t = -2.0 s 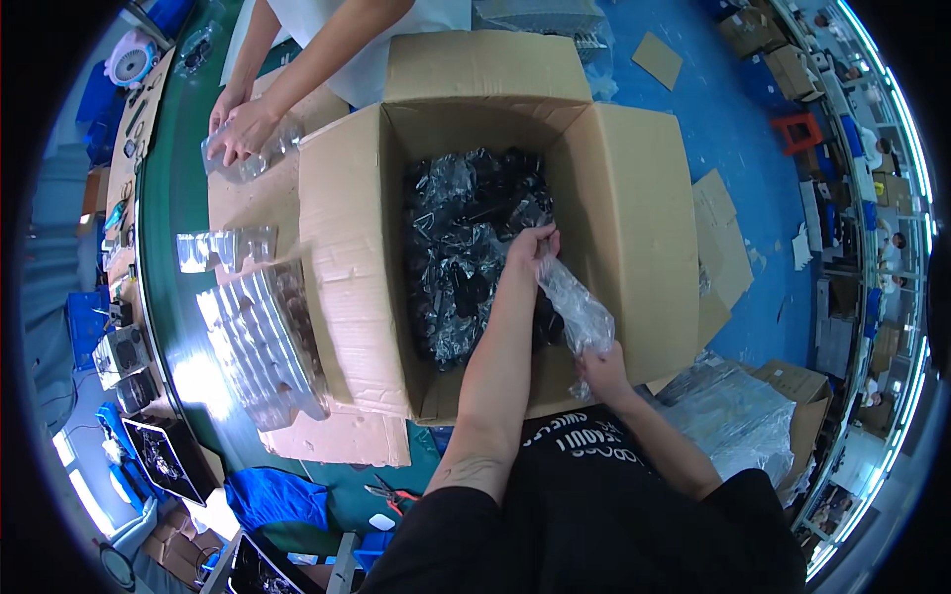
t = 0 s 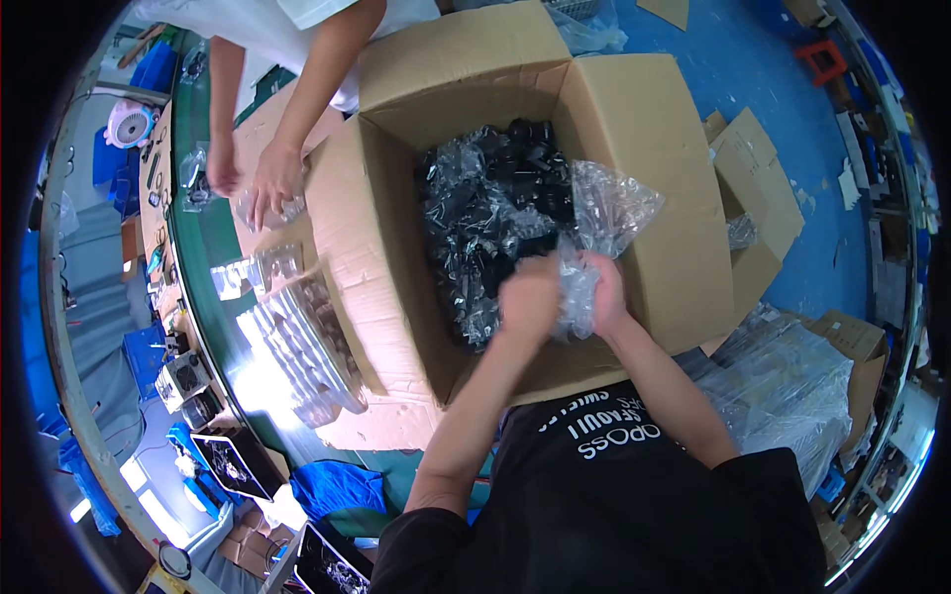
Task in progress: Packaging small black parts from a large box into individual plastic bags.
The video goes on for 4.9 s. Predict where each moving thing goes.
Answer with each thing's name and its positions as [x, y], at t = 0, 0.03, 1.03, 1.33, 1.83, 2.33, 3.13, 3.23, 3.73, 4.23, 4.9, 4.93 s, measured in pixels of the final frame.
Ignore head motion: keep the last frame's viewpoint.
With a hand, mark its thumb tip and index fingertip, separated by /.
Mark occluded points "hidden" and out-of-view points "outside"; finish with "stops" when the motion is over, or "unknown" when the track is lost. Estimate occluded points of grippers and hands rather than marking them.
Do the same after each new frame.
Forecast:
bunch of clear plastic bags: [582, 275] [585, 274] [589, 328] [585, 315] [545, 311] [554, 337] [588, 348] [583, 336] [584, 357] [575, 356] [592, 325] [592, 326]
black part in clear bag: hidden hidden hidden [453, 189] [515, 224] [520, 255] [567, 261] [576, 251] hidden hidden hidden hidden
black part in clear bag: hidden hidden hidden hidden hidden hidden [485, 229] [481, 225] [531, 294] [539, 287] [549, 246] [549, 242]
left hand: [550, 282]/[542, 272] [560, 287]/[556, 274] [585, 279]/[589, 269] [458, 216]/[438, 202] [506, 253]/[485, 227] [535, 296]/[536, 280] [475, 230]/[477, 229] [463, 233]/[469, 238] [478, 241]/[490, 243] [484, 236]/[509, 238] [564, 256]/[574, 257] [560, 251]/[570, 252]
right hand: [583, 263]/[569, 252] [585, 265]/[572, 254] [590, 273]/[571, 262] [595, 290]/[585, 274] [545, 251]/[529, 280] [540, 266]/[527, 283] [573, 310]/[552, 293] [572, 304]/[551, 283] [566, 305]/[551, 301] [569, 318]/[561, 323] [592, 337]/[589, 344] [594, 336]/[591, 344]

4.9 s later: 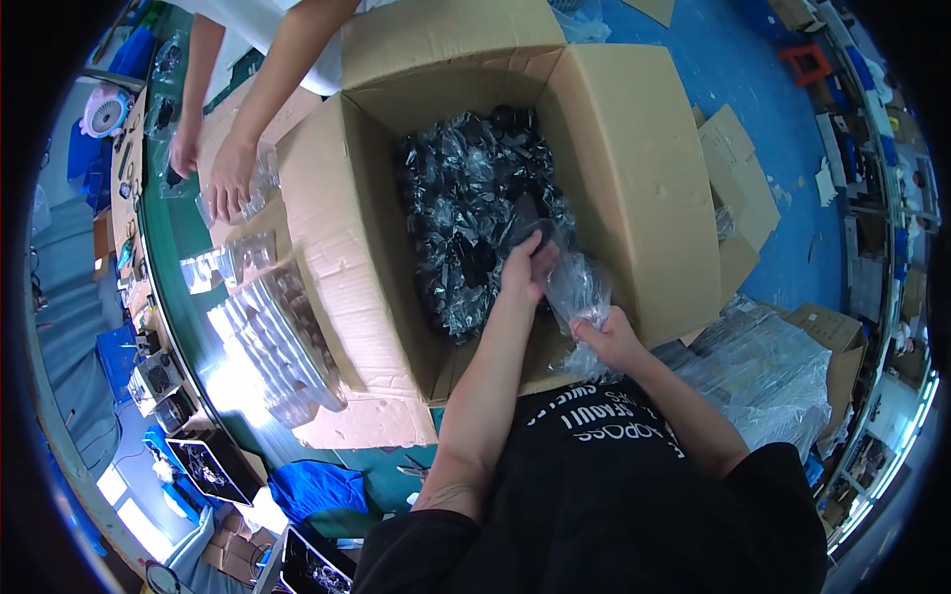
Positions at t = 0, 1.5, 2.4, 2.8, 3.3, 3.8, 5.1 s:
bunch of clear plastic bags: [580, 315] [588, 345] [591, 342] [612, 339] [609, 339] [625, 267] [633, 295]
black part in clear bag: hidden [437, 270] [539, 243] [534, 258] [534, 264] [536, 217] hidden
left hand: [543, 240]/[552, 241] [443, 280]/[433, 276] [516, 222]/[522, 220] [479, 209]/[503, 204] [473, 216]/[481, 215] [483, 208]/[495, 212] [512, 297]/[512, 285]
right hand: [581, 325]/[579, 333] [564, 281]/[552, 278] [562, 274]/[544, 266] [577, 279]/[564, 271] [578, 276]/[573, 282] [558, 195]/[578, 208] [604, 277]/[603, 273]

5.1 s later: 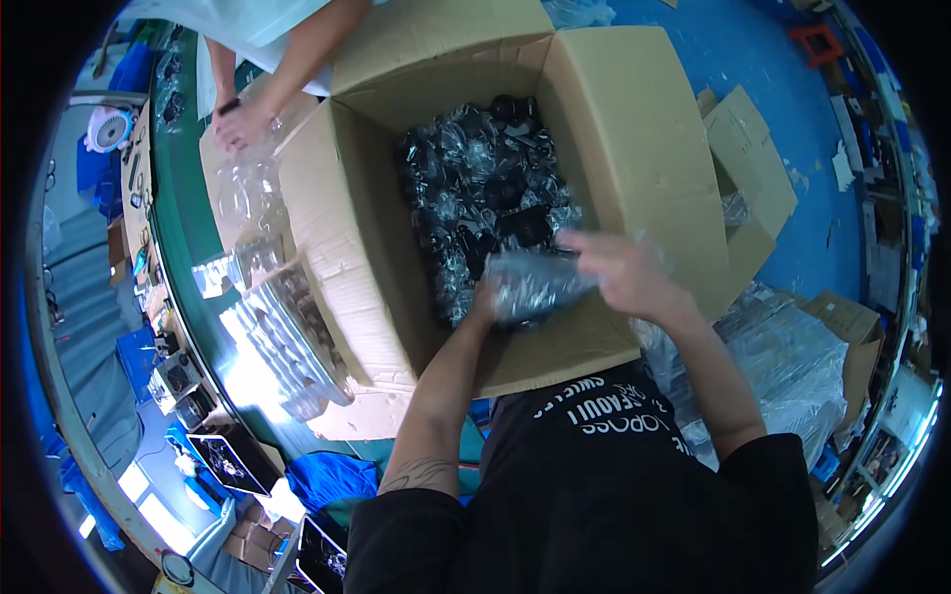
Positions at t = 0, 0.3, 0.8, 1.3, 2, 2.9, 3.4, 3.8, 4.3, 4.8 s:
bunch of clear plastic bags: [632, 290] [628, 355] [589, 339] [628, 319] [588, 246] [598, 328] [607, 335] [586, 219] [584, 313] [573, 291]
black part in clear bag: [523, 287] [520, 256] [514, 247] [535, 234] hidden hidden hidden hidden hidden hidden
black part in clear bag: hidden hidden hidden hidden [474, 204] [511, 221] [526, 257] hidden hidden hidden
black part in clear bag: hidden hidden hidden hidden hidden hidden hidden [456, 198] [473, 174] [475, 225]
left hand: [519, 289]/[519, 277] [499, 257]/[498, 233] [493, 239]/[460, 196] [476, 208]/[467, 199] [495, 221]/[496, 206] [497, 219]/[494, 220] [482, 209]/[488, 206] [459, 189]/[463, 189] [487, 168]/[483, 181] [407, 213]/[418, 215]
right hand: [601, 271]/[600, 267] [565, 307]/[584, 287] [542, 290]/[547, 280] [575, 256]/[583, 255] [597, 227]/[587, 220] [547, 261]/[554, 234] [565, 268]/[558, 258] [591, 190]/[587, 178] [602, 296]/[602, 293] [539, 276]/[532, 223]

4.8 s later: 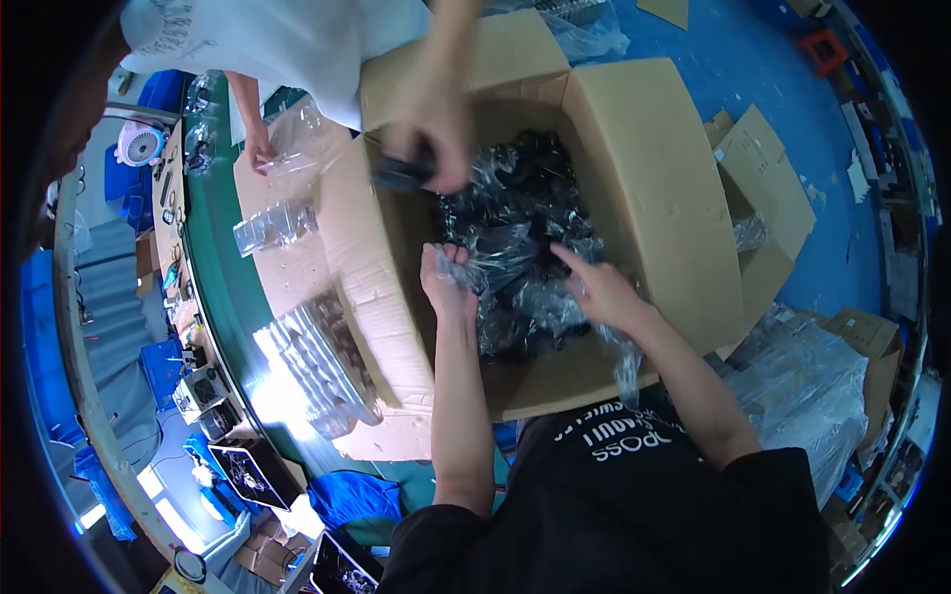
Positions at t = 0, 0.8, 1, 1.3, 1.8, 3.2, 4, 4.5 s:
bunch of clear plastic bags: [594, 319] [636, 357] [636, 355] [636, 337] [602, 269] [600, 369] [611, 322] [584, 278]
black part in clear bag: [502, 257] [546, 296] [543, 293] [555, 269] hidden hidden hidden hidden
black part in clear bag: hidden hidden hidden hidden [476, 179] [542, 313] [568, 264] hidden
left hand: [437, 245]/[448, 247] [519, 240]/[521, 245] [482, 228]/[498, 230] [504, 240]/[517, 243] [485, 176]/[474, 174] [486, 256]/[491, 257] [520, 237]/[527, 230] [502, 184]/[494, 182]
right hand: [562, 306]/[556, 255] [590, 317]/[585, 303] [587, 304]/[586, 297] [599, 278]/[599, 278] [615, 249]/[611, 249] [579, 295]/[573, 307] [600, 275]/[614, 285] [605, 288]/[619, 302]

